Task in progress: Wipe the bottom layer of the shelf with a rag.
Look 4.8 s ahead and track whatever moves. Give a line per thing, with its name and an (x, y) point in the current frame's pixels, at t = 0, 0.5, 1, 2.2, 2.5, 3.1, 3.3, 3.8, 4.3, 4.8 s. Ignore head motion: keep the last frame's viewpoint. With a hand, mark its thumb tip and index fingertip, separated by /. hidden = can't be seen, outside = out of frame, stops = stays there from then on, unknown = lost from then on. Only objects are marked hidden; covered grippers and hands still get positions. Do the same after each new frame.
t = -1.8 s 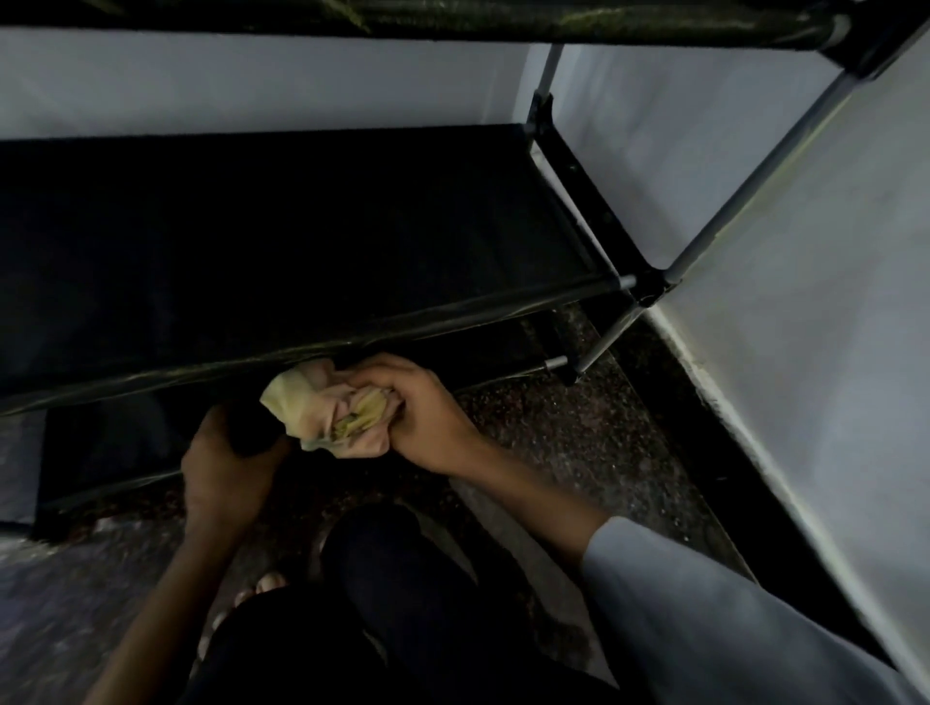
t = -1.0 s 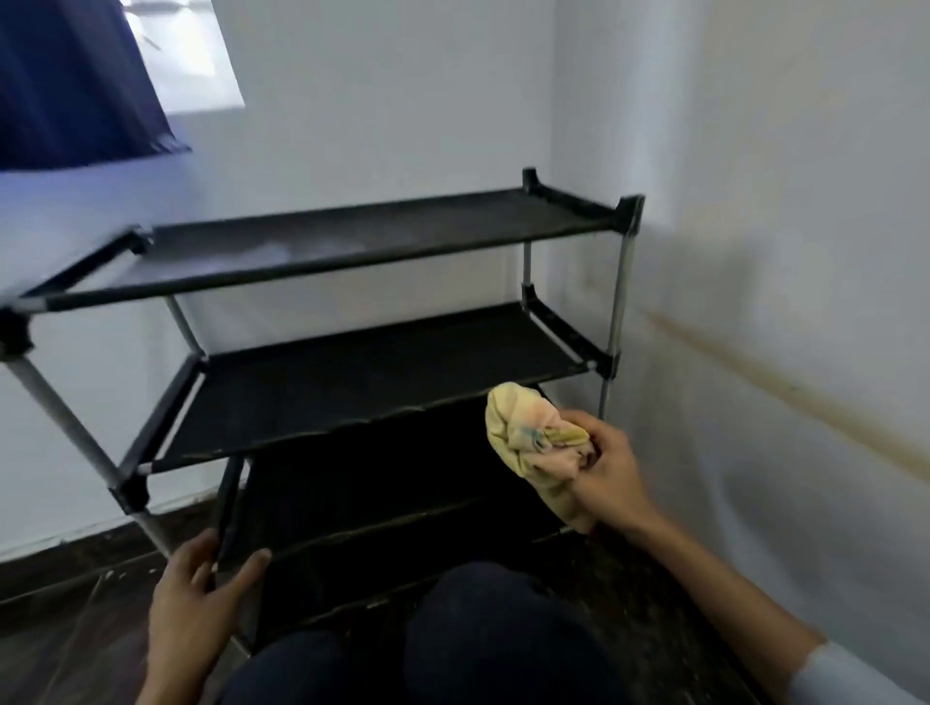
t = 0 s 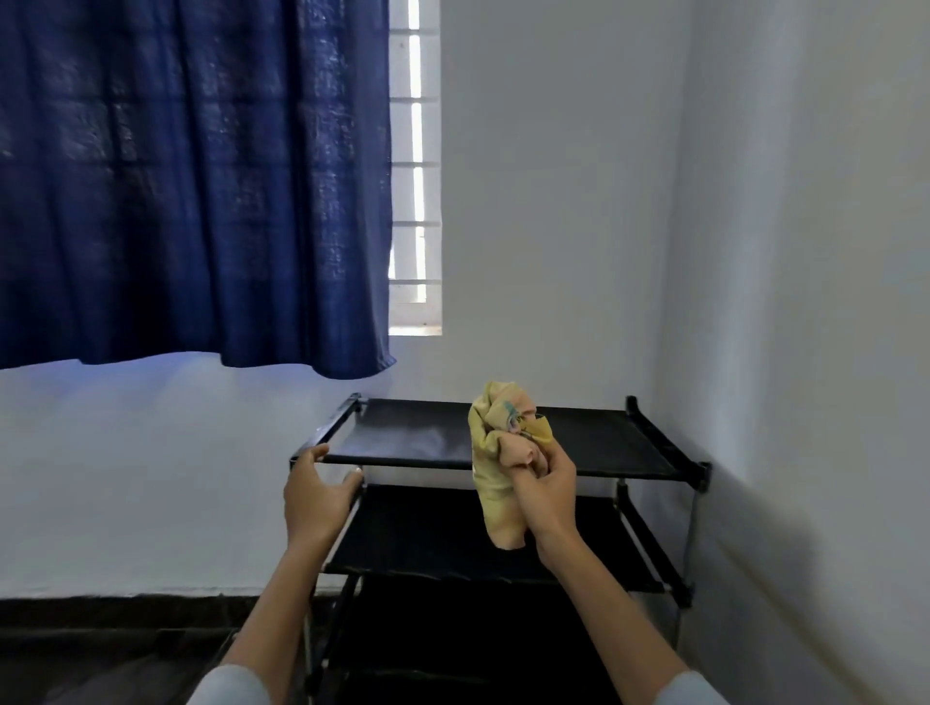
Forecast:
yellow and pink rag: (506, 451) (457, 456) (484, 449) (444, 448) (369, 447) (447, 446) (356, 450) (522, 459) (525, 462) (425, 460)
left hand: (359, 469)/(329, 448) (345, 458)/(342, 452) (349, 459)/(349, 457) (329, 462)/(327, 445) (316, 469)/(332, 459) (328, 464)/(339, 463) (316, 469)/(327, 466) (336, 461)/(350, 459) (401, 455)/(413, 460) (398, 457)/(411, 460)
right hand: (494, 445)/(505, 426) (452, 463)/(465, 441) (480, 444)/(487, 432) (435, 488)/(453, 444) (336, 496)/(352, 440) (426, 474)/(441, 428) (344, 480)/(354, 436) (517, 473)/(537, 446) (534, 458)/(535, 445) (428, 434)/(435, 432)

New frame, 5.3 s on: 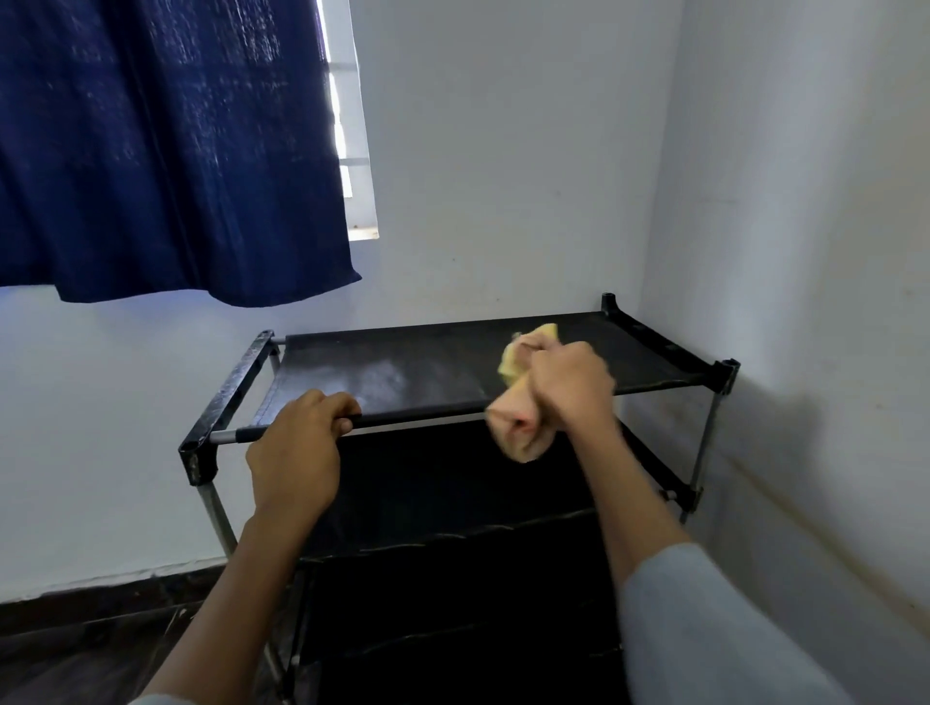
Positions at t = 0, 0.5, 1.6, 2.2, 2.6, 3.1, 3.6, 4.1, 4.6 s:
yellow and pink rag: (523, 392) (532, 394) (651, 390) (666, 386) (588, 404) (639, 367) (574, 401) (565, 382) (680, 377)
left hand: (328, 415)/(356, 414) (331, 412)/(359, 412) (513, 392)/(505, 370) (518, 396)/(521, 382) (506, 402)/(520, 384) (506, 404)/(520, 386) (504, 402)/(518, 395) (504, 400)/(518, 385) (510, 396)/(521, 382)
right hand: (538, 344)/(558, 361) (556, 377)/(535, 370) (645, 411)/(673, 352) (665, 403)/(685, 353) (583, 409)/(591, 376) (594, 370)/(640, 346) (566, 426)/(581, 366) (536, 366)/(570, 370) (680, 385)/(677, 353)

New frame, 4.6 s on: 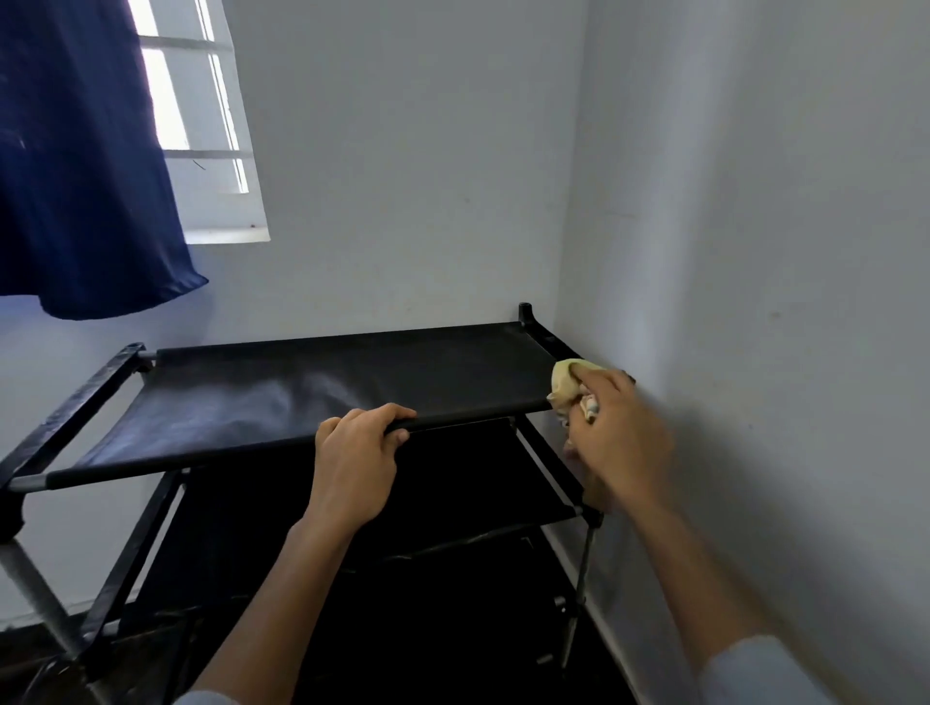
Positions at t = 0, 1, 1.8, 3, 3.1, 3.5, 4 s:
yellow and pink rag: (577, 395) (423, 432) (351, 581) (174, 611) (191, 608) (230, 604) (327, 566)
left hand: (396, 420)/(411, 404) (395, 427)/(409, 427) (194, 565)/(211, 491) (114, 628)/(142, 620) (112, 628)/(147, 614) (121, 628)/(153, 600) (118, 630)/(153, 593)
right hand: (576, 404)/(575, 370) (415, 414)/(419, 396) (331, 543)/(328, 520) (199, 647)/(183, 621) (227, 678)/(186, 644) (244, 638)/(228, 617) (329, 576)/(331, 570)

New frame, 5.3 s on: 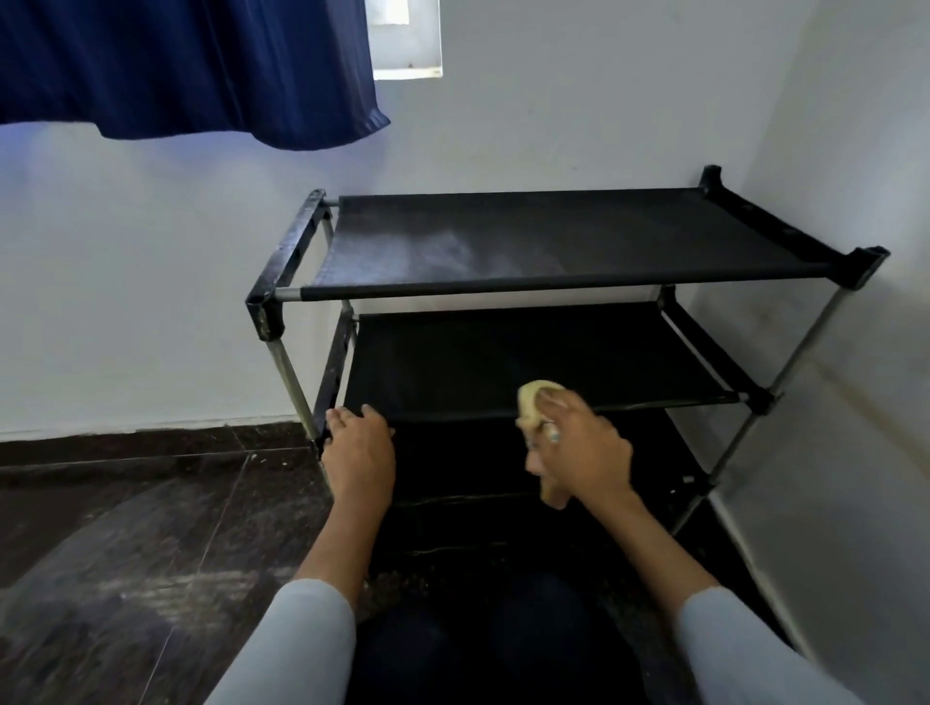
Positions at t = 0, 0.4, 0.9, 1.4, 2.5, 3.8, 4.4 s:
yellow and pink rag: (542, 422) (461, 419) (580, 410) (631, 393) (637, 391) (641, 394) (615, 454)
left hand: (384, 424)/(362, 407) (438, 416)/(439, 410) (436, 413)/(441, 401) (436, 414)/(441, 401) (434, 415)/(440, 403) (436, 418)/(442, 405) (565, 423)/(566, 392)
right hand: (534, 425)/(531, 391) (455, 411)/(459, 384) (599, 384)/(609, 382) (623, 387)/(665, 383) (611, 405)/(630, 380) (622, 414)/(636, 380) (608, 454)/(626, 436)

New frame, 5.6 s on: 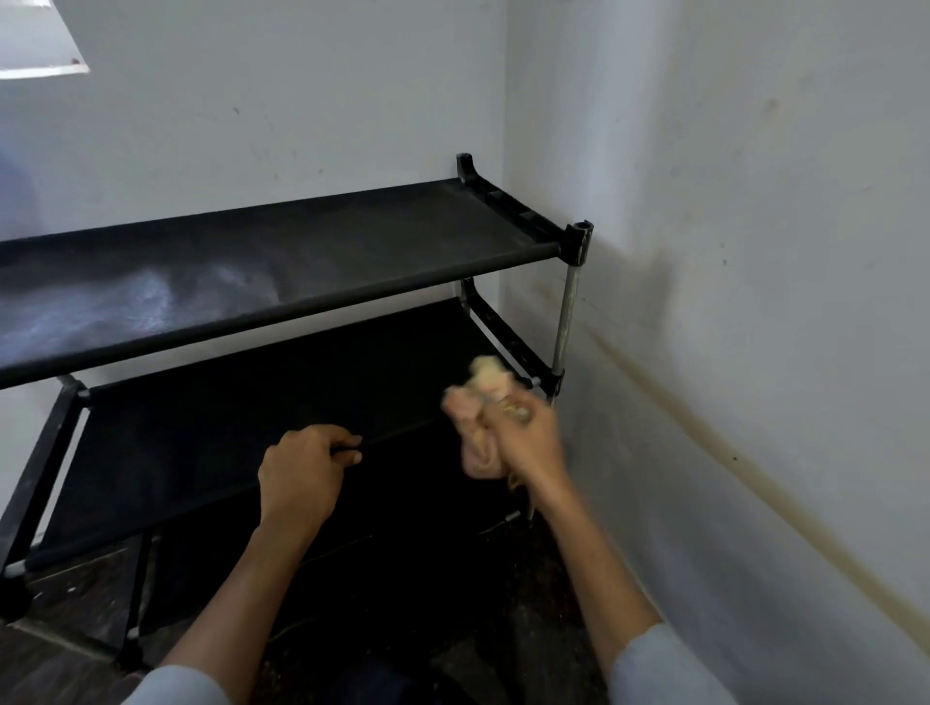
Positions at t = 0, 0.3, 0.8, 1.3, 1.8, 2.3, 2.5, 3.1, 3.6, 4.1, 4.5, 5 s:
yellow and pink rag: (484, 411) (441, 412) (439, 413) (294, 527) (197, 620) (183, 618) (245, 601) (228, 605) (237, 574) (309, 535) (269, 559) (183, 592)
left hand: (356, 448)/(358, 433) (355, 447)/(358, 431) (342, 452)/(357, 429) (227, 507)/(251, 484) outside/(79, 693) (147, 635)/(163, 581) (131, 653)/(166, 584) (143, 635)/(172, 586) (156, 639)/(177, 589) (166, 658)/(167, 590) (161, 663)/(166, 592) (169, 659)/(177, 592)
right hand: (474, 398)/(480, 389) (407, 423)/(438, 397) (408, 424)/(442, 403) (253, 523)/(280, 511) (178, 683)/(185, 615) (198, 637)/(154, 634) (271, 606)/(226, 601) (245, 613)/(214, 602) (240, 606)/(216, 575) (288, 540)/(297, 508) (256, 587)/(256, 545) (169, 628)/(170, 580)

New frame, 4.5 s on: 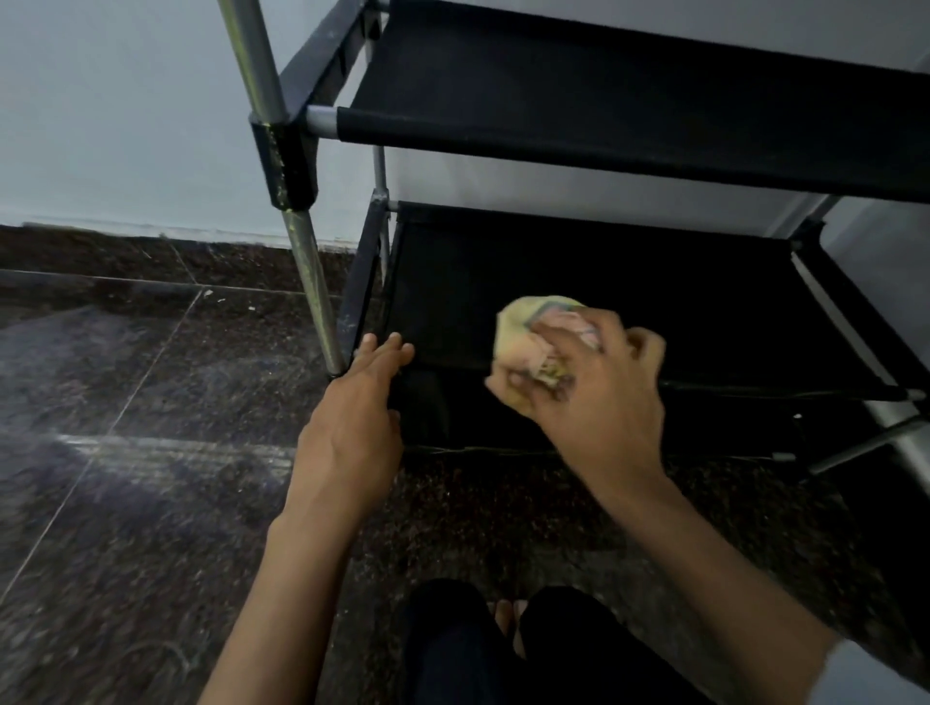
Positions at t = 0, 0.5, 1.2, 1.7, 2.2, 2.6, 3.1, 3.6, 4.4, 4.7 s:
yellow and pink rag: (542, 346) (432, 332) (456, 334) (691, 338) (745, 366) (613, 361) (568, 350) (624, 355) (567, 352) (838, 385)
left hand: (377, 408)/(404, 326) (388, 408)/(416, 332) (405, 417)/(412, 331) (452, 393)/(429, 320) (510, 379)/(515, 352) (504, 382)/(516, 358) (495, 381)/(514, 367) (503, 381)/(512, 358) (496, 397)/(503, 365) (575, 383)/(546, 357)
right hand: (513, 373)/(529, 319) (405, 368)/(422, 308) (433, 364)/(431, 312) (650, 337)/(685, 300) (707, 382)/(751, 341) (605, 397)/(618, 340) (555, 380)/(557, 333) (601, 379)/(625, 326) (568, 379)/(555, 333) (780, 406)/(849, 366)

